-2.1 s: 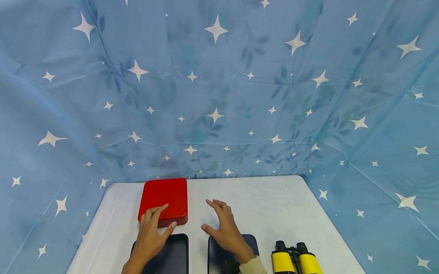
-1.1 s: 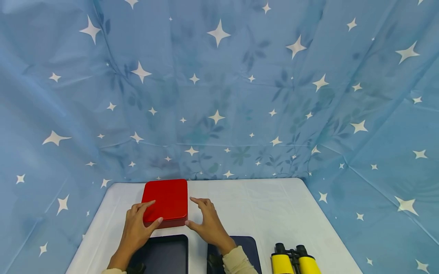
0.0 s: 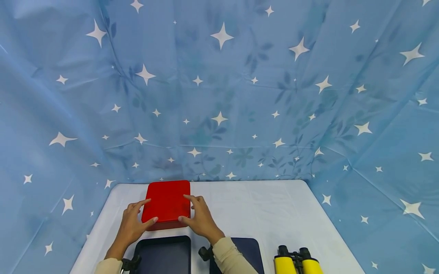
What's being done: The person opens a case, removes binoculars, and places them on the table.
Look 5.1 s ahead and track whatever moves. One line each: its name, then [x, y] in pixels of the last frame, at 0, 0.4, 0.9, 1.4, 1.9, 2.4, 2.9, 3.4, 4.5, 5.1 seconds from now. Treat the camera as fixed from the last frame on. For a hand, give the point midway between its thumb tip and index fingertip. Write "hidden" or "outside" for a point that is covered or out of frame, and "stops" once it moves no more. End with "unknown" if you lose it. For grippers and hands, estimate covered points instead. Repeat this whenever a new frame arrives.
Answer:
red square lid: [167, 202] [167, 201] [167, 201] [166, 200] [167, 199] [169, 198] [174, 198] [181, 197] [197, 198] [203, 200]
left hand: [155, 211] [155, 212] [155, 213] [154, 213] [154, 212] [156, 211] [162, 210] [169, 209] [185, 210] [191, 211]
right hand: [183, 208] [183, 208] [185, 209] [186, 209] [186, 208] [189, 208] [194, 207] [201, 208] [216, 210] [223, 212]

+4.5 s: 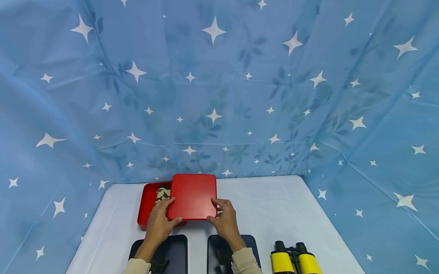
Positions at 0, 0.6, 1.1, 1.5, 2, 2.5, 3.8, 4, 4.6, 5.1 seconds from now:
red square lid: [193, 197] [199, 198] [205, 199] [209, 200] [215, 201] [218, 203] [220, 207] stops
left hand: [180, 209] [187, 210] [193, 211] [198, 211] [203, 213] [206, 215] [210, 218] stops
right hand: [212, 208] [219, 210] [225, 211] [229, 212] [234, 213] [236, 216] [240, 218] stops

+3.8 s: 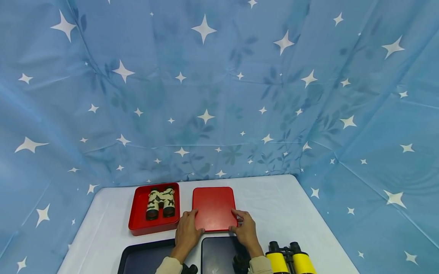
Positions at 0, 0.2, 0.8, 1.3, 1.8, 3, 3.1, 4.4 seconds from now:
left hand: [204, 220] [204, 221] [204, 221] [204, 222] [204, 224] [203, 217] [202, 216] [173, 208]
right hand: [234, 220] [233, 220] [233, 221] [233, 221] [233, 222] [222, 211] [220, 211] [196, 203]

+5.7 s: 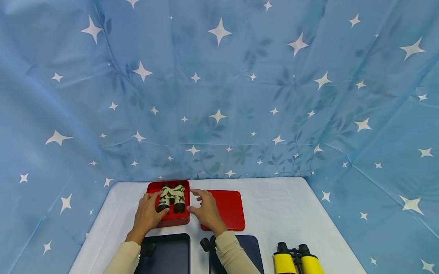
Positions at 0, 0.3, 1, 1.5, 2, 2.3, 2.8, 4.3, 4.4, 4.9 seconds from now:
left hand: [168, 201] [168, 199] [171, 195] [173, 194] [173, 194] [173, 195] [173, 199] stops
right hand: [191, 199] [188, 198] [182, 194] [181, 192] [181, 193] [180, 192] [180, 193] [178, 197] stops

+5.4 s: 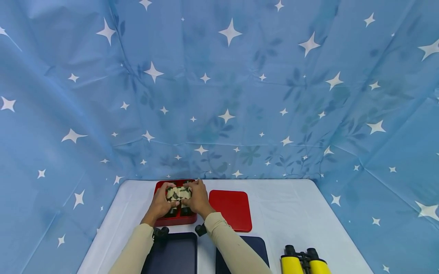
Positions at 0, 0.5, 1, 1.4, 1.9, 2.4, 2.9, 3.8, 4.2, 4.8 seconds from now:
camouflage binoculars: [179, 197] [181, 194] [186, 192] [191, 190] [197, 188] [206, 187] [213, 190] [226, 194] [228, 195] [233, 196]
left hand: [180, 194] [182, 192] [187, 190] [192, 189] [198, 185] [207, 185] [215, 188] [226, 191] [228, 191] [232, 193]
right hand: [185, 193] [188, 190] [193, 188] [197, 187] [204, 185] [214, 184] [221, 187] [234, 192] [237, 193] [241, 195]

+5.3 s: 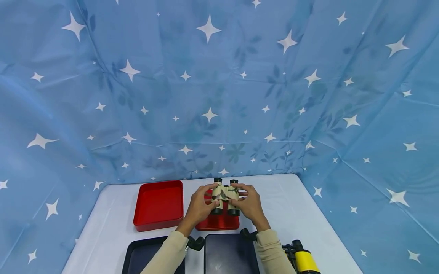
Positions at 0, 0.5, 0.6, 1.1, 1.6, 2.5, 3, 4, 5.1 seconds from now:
camouflage binoculars: [226, 196] [233, 196] [234, 196] [239, 198] [245, 199] [251, 202] [254, 203] [257, 206] [261, 205]
left hand: [221, 193] [227, 196] [228, 197] [234, 198] [240, 200] [247, 203] [249, 205] [252, 209] [257, 211]
right hand: [233, 193] [241, 194] [242, 195] [247, 196] [253, 198] [260, 200] [263, 202] [267, 205] [271, 204]

